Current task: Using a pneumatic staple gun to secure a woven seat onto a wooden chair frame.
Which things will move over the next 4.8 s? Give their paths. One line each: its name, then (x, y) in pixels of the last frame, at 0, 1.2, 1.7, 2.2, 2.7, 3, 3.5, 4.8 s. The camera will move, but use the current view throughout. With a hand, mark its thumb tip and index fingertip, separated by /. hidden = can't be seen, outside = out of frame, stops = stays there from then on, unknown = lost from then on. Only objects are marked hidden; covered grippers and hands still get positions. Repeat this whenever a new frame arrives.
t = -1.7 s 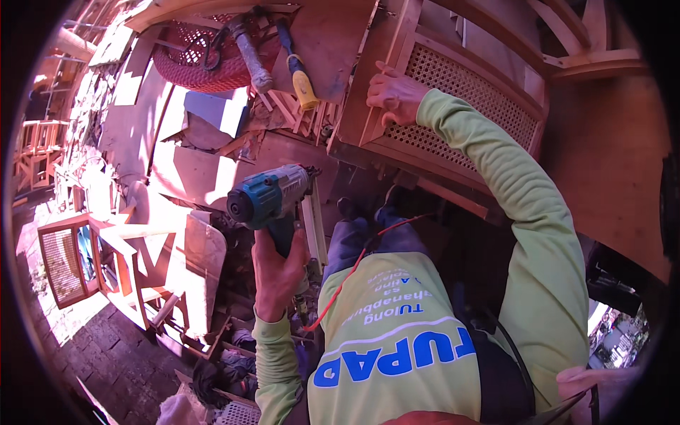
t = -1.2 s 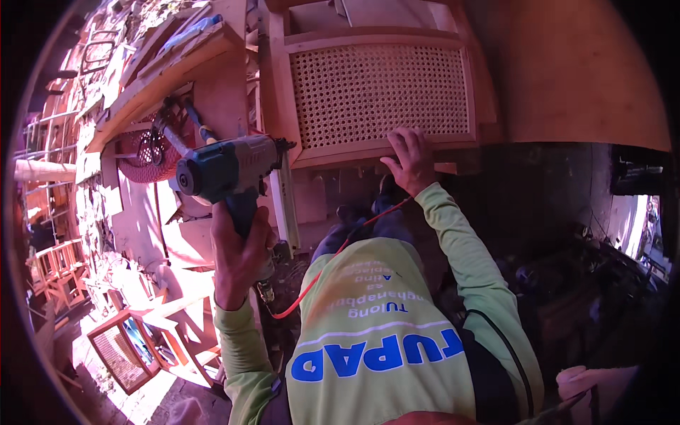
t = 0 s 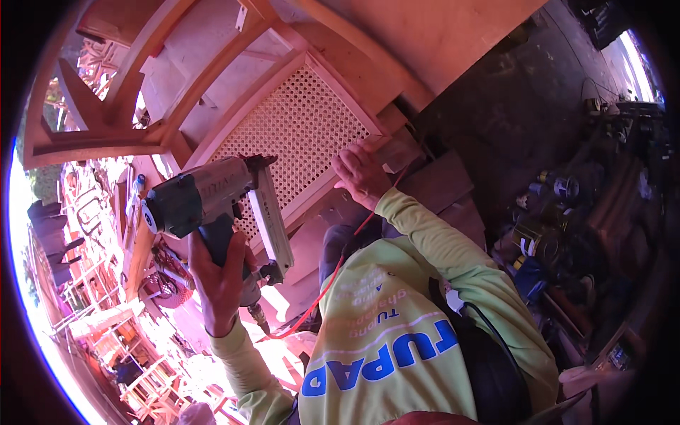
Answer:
teal and silver pneumatic staple gun: (212, 202) (344, 102) (349, 99) (340, 96) (349, 98) (353, 105) (357, 106) (364, 101)
left hand: (240, 234)/(225, 216) (328, 139)/(332, 107) (328, 137)/(334, 108) (324, 134)/(329, 106) (328, 135)/(337, 103) (330, 138)/(340, 108) (335, 138)/(348, 106) (342, 131)/(346, 105)
right hand: (339, 187)/(334, 159) (325, 192)/(326, 157) (326, 185)/(326, 156) (324, 188)/(331, 155) (326, 185)/(333, 151) stops

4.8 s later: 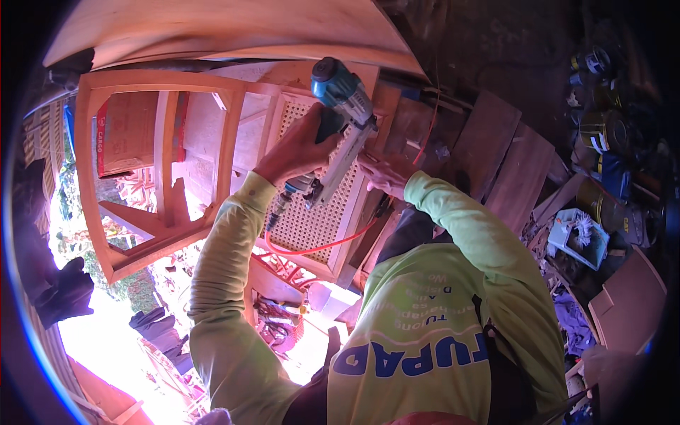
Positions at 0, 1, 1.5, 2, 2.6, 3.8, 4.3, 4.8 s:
teal and silver pneumatic staple gun: (341, 104) (275, 227) (271, 242) (271, 251) (236, 238) (240, 128) (249, 121) (249, 125)
left hand: (338, 139)/(332, 116) (283, 240)/(284, 235) (282, 255)/(282, 250) (283, 263)/(281, 256) (253, 249)/(248, 240) (258, 145)/(245, 137) (266, 142)/(248, 127) (264, 148)/(248, 131)
right hand: (376, 186)/(364, 159) (343, 113)/(344, 83) (335, 106)/(341, 84) (288, 164)/(269, 148) (311, 103)/(306, 74) (334, 114)/(332, 89) stops

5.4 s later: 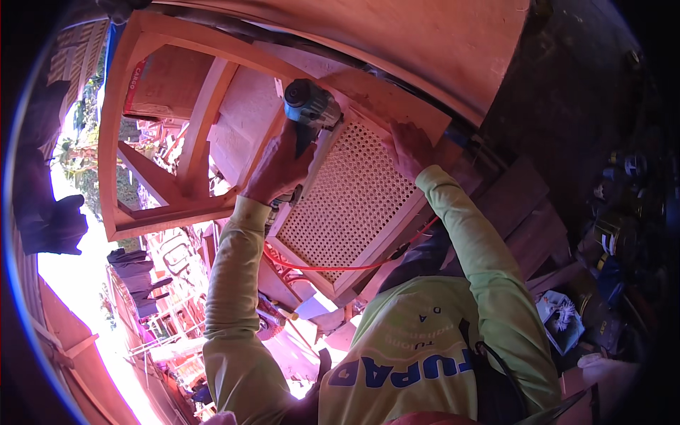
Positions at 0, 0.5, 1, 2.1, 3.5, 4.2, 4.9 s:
teal and silver pneumatic staple gun: (312, 113) (316, 109) (263, 219) (335, 168) (358, 145) (277, 243) (264, 308)
left hand: (312, 148)/(305, 121) (316, 143)/(305, 110) (279, 235)/(273, 228) (352, 197)/(341, 184) (368, 178)/(354, 148) (294, 258)/(288, 250) (283, 314)/(277, 315)
right hand: (385, 144)/(391, 120) (386, 143)/(391, 120) (392, 139)/(398, 118) (412, 156)/(422, 141) (410, 156)/(421, 147) (439, 145)/(439, 137) (355, 201)/(335, 183)

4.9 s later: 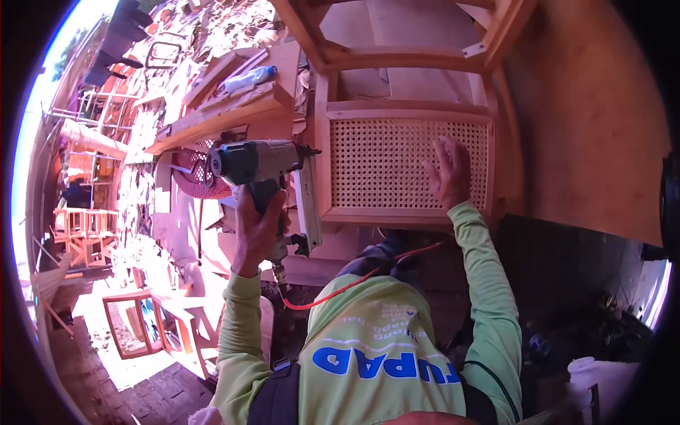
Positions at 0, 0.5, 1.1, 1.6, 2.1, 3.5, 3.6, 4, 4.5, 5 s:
teal and silver pneumatic staple gun: (266, 169) (259, 188) (287, 163) (292, 158) (300, 151) (291, 142) (289, 139) (300, 129) (337, 122) (345, 123)
left hand: (282, 193)/(271, 188) (278, 211)/(267, 209) (300, 187)/(289, 181) (302, 186)/(291, 170) (308, 184)/(295, 152) (306, 168)/(296, 169) (307, 165)/(297, 166) (319, 153)/(309, 153) (350, 150)/(341, 143) (356, 154)/(346, 134)
right hand: (423, 166)/(434, 141) (406, 114)/(411, 92) (398, 116)/(409, 93) (397, 115)/(408, 92) (395, 115)/(407, 93) (396, 123)/(405, 97) (393, 123)/(404, 96) (392, 123)/(403, 101) stops

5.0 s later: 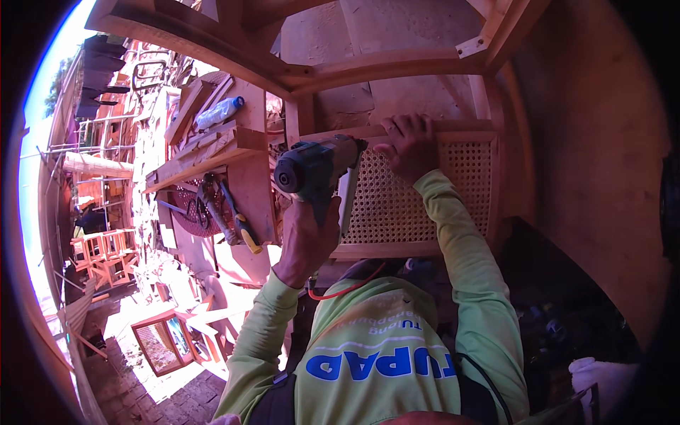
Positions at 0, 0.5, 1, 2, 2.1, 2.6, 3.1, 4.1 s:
teal and silver pneumatic staple gun: (320, 171) (329, 165) (305, 171) (381, 149) (381, 148) (385, 149) (388, 145) (332, 187)
left hand: (336, 206)/(322, 184) (339, 203)/(329, 178) (322, 206)/(310, 198) (382, 189)/(375, 158) (382, 187)/(376, 157) (387, 188)/(380, 161) (388, 186)/(381, 159) (347, 221)/(331, 206)
right hand: (375, 147)/(387, 120) (372, 148)/(384, 121) (376, 148)/(385, 120) (417, 139)/(428, 113) (418, 138)/(428, 111) (424, 138)/(436, 111) stops

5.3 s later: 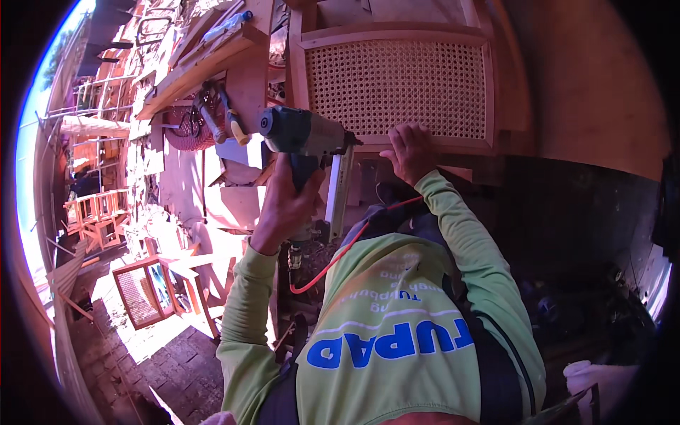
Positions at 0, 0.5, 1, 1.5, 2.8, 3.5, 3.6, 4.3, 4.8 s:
teal and silver pneumatic staple gun: (308, 142) (332, 135) (336, 132) (346, 124) (403, 116) (403, 120) (408, 120) (393, 118) (267, 195)
left hand: (318, 174)/(304, 156) (342, 172)/(326, 137) (344, 169)/(328, 131) (351, 164)/(340, 125) (403, 158)/(393, 126) (406, 161)/(396, 123) (406, 163)/(398, 123) (399, 166)/(384, 133) (280, 216)/(271, 208)
right hand: (382, 155)/(390, 134) (379, 154)/(389, 133) (379, 154)/(388, 134) (381, 155)/(386, 133) (420, 151)/(429, 129) (417, 154)/(426, 132) (417, 154)/(426, 132) (417, 151)/(426, 130) (435, 139)/(446, 123)

